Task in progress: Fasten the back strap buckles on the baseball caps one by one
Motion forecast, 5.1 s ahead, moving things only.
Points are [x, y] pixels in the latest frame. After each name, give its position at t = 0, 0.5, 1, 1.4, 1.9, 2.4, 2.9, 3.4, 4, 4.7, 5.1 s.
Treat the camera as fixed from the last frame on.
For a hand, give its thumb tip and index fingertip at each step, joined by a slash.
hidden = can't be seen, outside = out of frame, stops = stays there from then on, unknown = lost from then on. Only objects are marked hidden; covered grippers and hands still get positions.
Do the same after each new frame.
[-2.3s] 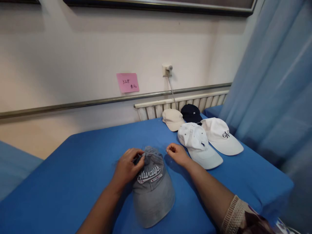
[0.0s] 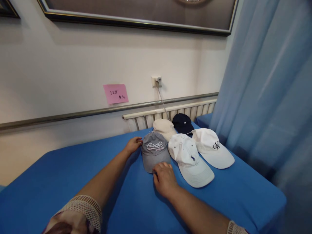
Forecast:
gray Always baseball cap: [156, 150] [154, 153] [154, 153] [154, 153] [154, 153] [154, 153] [154, 153] [154, 153] [154, 153] [149, 159] [132, 181]
left hand: [144, 138]/[143, 137] [136, 171]/[135, 168] [142, 203]/[140, 209] [141, 202]/[141, 208] [140, 202]/[141, 208] [136, 196]/[134, 202] [97, 169]/[56, 147] [106, 151]/[78, 137] [115, 160]/[103, 146] [119, 183]/[119, 184] [103, 177]/[111, 176]
right hand: [155, 175]/[153, 173] [155, 174]/[153, 172] [145, 201]/[147, 199] [142, 200]/[146, 199] [142, 197]/[147, 197] [143, 186]/[144, 191] [160, 154]/[179, 132] [157, 143]/[162, 122] unknown

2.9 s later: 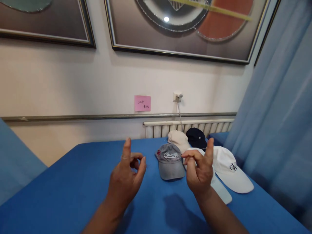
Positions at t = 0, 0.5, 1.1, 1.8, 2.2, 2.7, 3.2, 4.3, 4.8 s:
gray Always baseball cap: [171, 161] [171, 161] [171, 161] [166, 165] [154, 181] [153, 166] [157, 169] stops
left hand: [143, 159]/[127, 137] [140, 148]/[124, 133] [142, 158]/[134, 144] [141, 181]/[140, 182] [130, 172]/[134, 173] [140, 177]/[142, 175] [149, 189]/[150, 183] [152, 192]/[152, 191] [152, 193]/[153, 185]
right hand: [191, 158]/[212, 141] [181, 150]/[187, 132] unknown

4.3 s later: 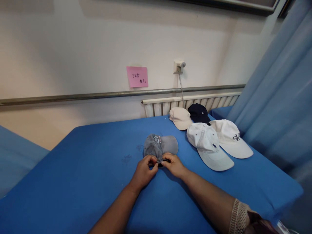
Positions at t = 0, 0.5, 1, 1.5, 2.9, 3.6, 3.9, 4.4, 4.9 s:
left hand: [157, 165]/[157, 164] [157, 165]/[158, 159] [156, 162]/[157, 158] [156, 164]/[158, 161] [152, 161]/[155, 157] [155, 165]/[158, 163] [154, 162]/[156, 162] [155, 164]/[158, 162] [157, 165]/[158, 161]

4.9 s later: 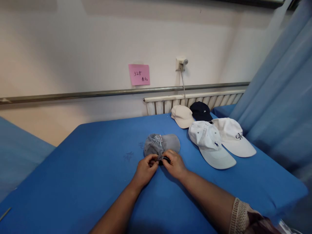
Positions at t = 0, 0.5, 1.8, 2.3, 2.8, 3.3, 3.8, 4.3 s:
gray Always baseball cap: [160, 145] [160, 146] [160, 145] [153, 153] [152, 151] [157, 144] [148, 151] [155, 141]
left hand: [158, 162]/[160, 158] [159, 158]/[159, 160] [159, 159]/[158, 161] [133, 149]/[131, 156] [129, 150]/[118, 145] [142, 149]/[149, 145] [130, 151]/[134, 145] [153, 159]/[154, 156]
right hand: [164, 159]/[162, 160] [163, 159]/[161, 160] [161, 162]/[157, 157] [172, 147]/[172, 143] [174, 144]/[173, 145] [169, 152]/[169, 146] [163, 159]/[162, 155] [166, 153]/[168, 152]

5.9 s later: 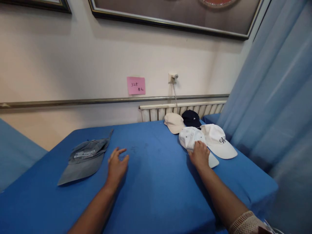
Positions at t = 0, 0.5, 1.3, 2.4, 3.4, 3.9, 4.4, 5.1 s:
pale blue-white polo logo cap: [195, 143] [163, 141] [158, 163] [160, 163] [161, 162] stops
left hand: [129, 156]/[127, 152] [146, 161]/[141, 153] [145, 166]/[147, 167] [148, 165]/[147, 163] [146, 165]/[145, 163] [149, 168]/[149, 162] [148, 165]/[146, 167] [146, 163]/[144, 159]
right hand: [191, 150]/[194, 144] [177, 145]/[175, 144] [155, 143]/[150, 153] [151, 156]/[148, 160] [154, 153]/[153, 157] [155, 151]/[154, 155] [147, 160]/[145, 163] [151, 155]/[149, 156]

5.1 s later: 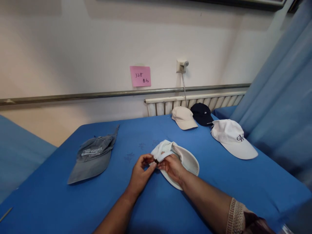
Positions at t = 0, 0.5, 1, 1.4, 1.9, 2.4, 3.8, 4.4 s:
pale blue-white polo logo cap: [175, 162] [175, 162] [174, 162] [174, 161] [173, 161] [174, 162] [161, 156] [155, 153]
left hand: [156, 163]/[153, 158] [157, 165]/[157, 165] [157, 163]/[159, 165] [148, 157]/[145, 167] [151, 161]/[150, 160] [157, 166]/[157, 167] [136, 153]/[136, 154] [129, 152]/[128, 154]
right hand: [161, 155]/[158, 155] [163, 151]/[160, 153] [159, 162]/[159, 159] [162, 156]/[162, 156] [163, 155]/[164, 156] [162, 158]/[162, 158] [174, 155]/[172, 148] [174, 150]/[175, 149]

